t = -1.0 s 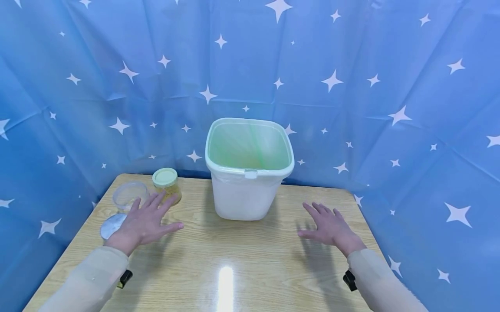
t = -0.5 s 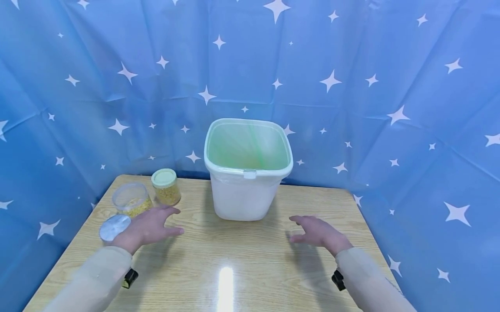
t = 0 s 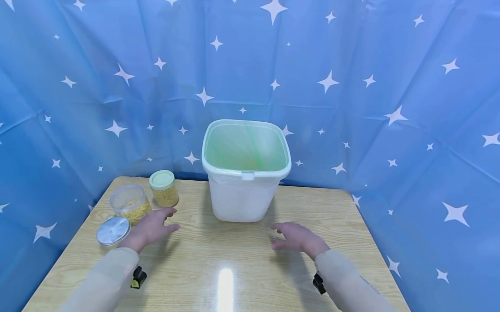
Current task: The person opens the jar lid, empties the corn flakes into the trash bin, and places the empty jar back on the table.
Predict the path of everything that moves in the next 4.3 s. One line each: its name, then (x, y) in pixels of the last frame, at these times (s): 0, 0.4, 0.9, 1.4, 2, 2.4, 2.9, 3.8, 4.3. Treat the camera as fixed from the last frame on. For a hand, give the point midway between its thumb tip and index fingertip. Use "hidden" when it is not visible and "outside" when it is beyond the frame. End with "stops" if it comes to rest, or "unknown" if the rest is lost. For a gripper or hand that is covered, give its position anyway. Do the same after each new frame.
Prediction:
clear jar of corn flakes: (165, 194) (165, 194) (167, 194) (169, 192) (175, 194) (176, 196) (176, 201) (184, 218) (196, 230)
pale green jar lid: (161, 179) (161, 179) (162, 179) (165, 179) (171, 181) (172, 185) (174, 190) (184, 205) (204, 218)
left hand: (184, 219) (181, 212) (174, 202) (171, 197) (177, 197) (179, 198) (182, 202) (190, 219) (203, 232)
right hand: (278, 238) (264, 242) (246, 247) (242, 248) (239, 247) (239, 246) (240, 243) stops

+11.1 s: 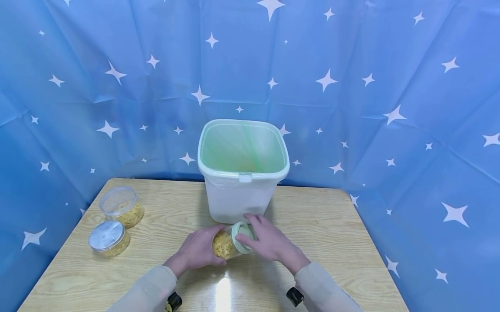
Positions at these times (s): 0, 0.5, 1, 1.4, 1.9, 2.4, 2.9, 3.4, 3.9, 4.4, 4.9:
pale green jar lid: (242, 237) (243, 236) (242, 238) (241, 237) (241, 235) (242, 235) (241, 238) (242, 238) (245, 237) (249, 236) (261, 235)
right hand: (247, 225) (243, 233) (243, 237) (242, 236) (247, 223) (242, 233) (240, 239) (242, 239) (246, 237) (250, 236) (262, 235)

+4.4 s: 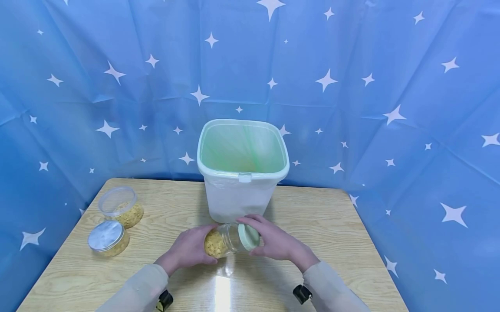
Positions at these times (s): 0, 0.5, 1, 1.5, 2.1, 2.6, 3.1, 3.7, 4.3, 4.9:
clear jar of corn flakes: (222, 241) (223, 241) (223, 241) (223, 241) (223, 241) (224, 241) (222, 241) (221, 241) (220, 241) (207, 234)
pale green jar lid: (248, 237) (260, 236) (275, 230) (289, 224) (300, 222) (304, 224) (305, 226) (306, 229) stops
left hand: (225, 244) (224, 244) (224, 244) (224, 244) (224, 245) (224, 245) (224, 244) (222, 244) (221, 244) (208, 237)
right hand: (249, 236) (262, 235) (278, 230) (293, 223) (305, 222) (311, 222) (313, 224) (314, 231) (314, 232) (313, 211)

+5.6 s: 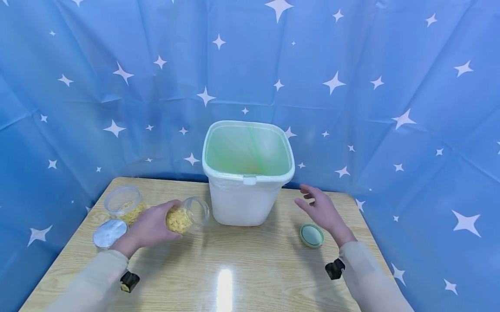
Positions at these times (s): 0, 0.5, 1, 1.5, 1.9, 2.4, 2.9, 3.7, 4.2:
clear jar of corn flakes: (187, 216) (174, 197) (169, 175) (171, 157) (176, 148) (187, 140) (197, 133) (210, 133) (212, 135)
left hand: (186, 219) (175, 203) (170, 182) (172, 165) (176, 156) (185, 146) (193, 135) (203, 130) (204, 128)
right hand: (305, 192) (302, 177) (303, 165) (292, 174) stops

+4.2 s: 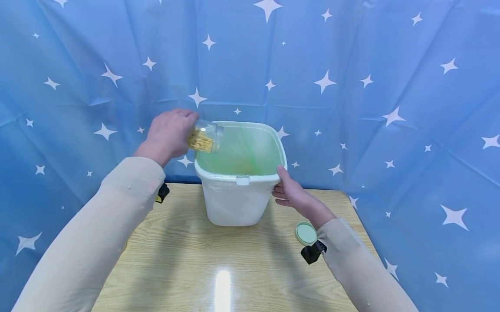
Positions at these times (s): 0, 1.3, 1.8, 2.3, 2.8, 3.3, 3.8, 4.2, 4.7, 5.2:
clear jar of corn flakes: (204, 136) (207, 139) (207, 138) (209, 138) (211, 138) (212, 138) (212, 139) stops
left hand: (196, 129) (199, 128) (199, 128) (203, 128) (204, 128) (203, 126) (205, 128) (205, 129) (207, 130) (209, 129)

